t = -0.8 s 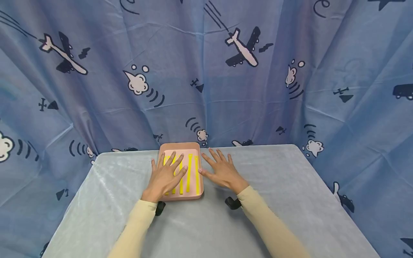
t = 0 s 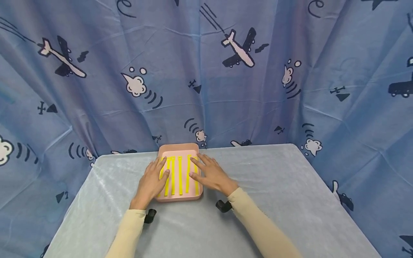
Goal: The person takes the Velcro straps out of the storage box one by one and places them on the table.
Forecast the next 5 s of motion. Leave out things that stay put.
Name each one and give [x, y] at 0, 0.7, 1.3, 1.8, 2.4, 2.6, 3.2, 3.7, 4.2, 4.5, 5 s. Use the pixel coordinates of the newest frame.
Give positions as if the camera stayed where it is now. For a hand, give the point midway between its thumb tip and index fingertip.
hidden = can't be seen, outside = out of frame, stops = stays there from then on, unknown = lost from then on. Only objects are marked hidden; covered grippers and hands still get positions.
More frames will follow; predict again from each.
left hand: [175, 163] [164, 169] [162, 174] stops
right hand: [198, 165] [189, 170] [183, 173] [178, 174] [174, 176] [174, 176] [171, 177] [173, 179] stops

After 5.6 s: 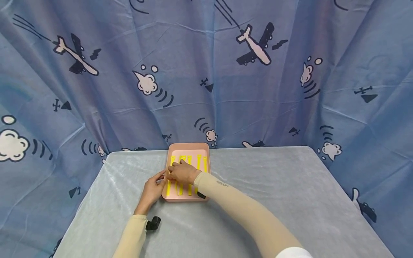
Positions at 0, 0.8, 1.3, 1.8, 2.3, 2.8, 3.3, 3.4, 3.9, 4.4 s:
yellow Velcro strap: [176, 176] [174, 174] [174, 165] [180, 158] [193, 160] [203, 164] [215, 168] [216, 168] [222, 167] [224, 170]
right hand: [181, 178] [179, 172] [182, 163] [189, 155] [201, 149] [212, 151] [223, 154] [225, 155] [230, 157] [231, 159]

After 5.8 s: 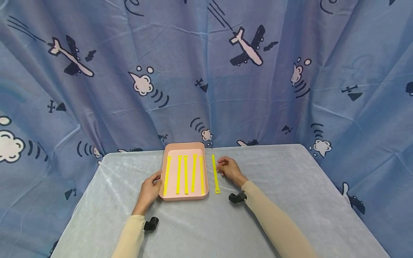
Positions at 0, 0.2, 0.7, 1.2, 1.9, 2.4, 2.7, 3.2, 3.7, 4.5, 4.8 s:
right hand: [224, 164] [224, 164] [219, 161] [212, 159] [200, 162] [190, 166] [185, 169] [181, 173] [179, 173] [177, 180] [176, 182]

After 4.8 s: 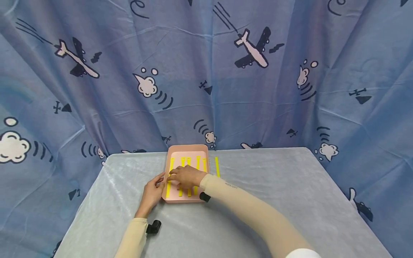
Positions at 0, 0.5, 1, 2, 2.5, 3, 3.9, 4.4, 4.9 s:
yellow Velcro strap: [170, 178] [170, 178] [172, 179] [173, 180] [171, 176] [171, 176] [179, 168] [191, 161] [198, 165]
right hand: [179, 184] [180, 184] [179, 184] [177, 181] [177, 174] [182, 173] [188, 166] [194, 161] [202, 157]

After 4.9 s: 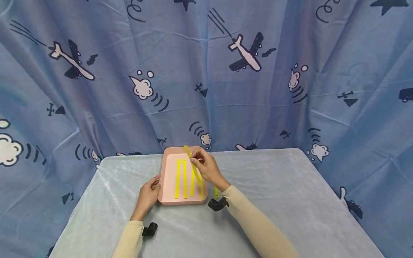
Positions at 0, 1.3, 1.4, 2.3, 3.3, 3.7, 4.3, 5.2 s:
yellow Velcro strap: [194, 166] [214, 171] [216, 171] [225, 175] [224, 176] stops
right hand: [198, 158] [220, 160] [221, 161] [230, 164] [230, 168] [231, 167] [232, 164] [224, 162]

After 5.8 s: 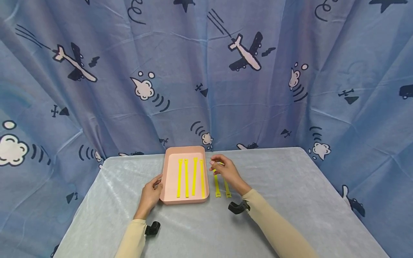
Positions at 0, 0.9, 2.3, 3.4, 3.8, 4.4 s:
right hand: [217, 160] [201, 162] [184, 174] [184, 179] stops

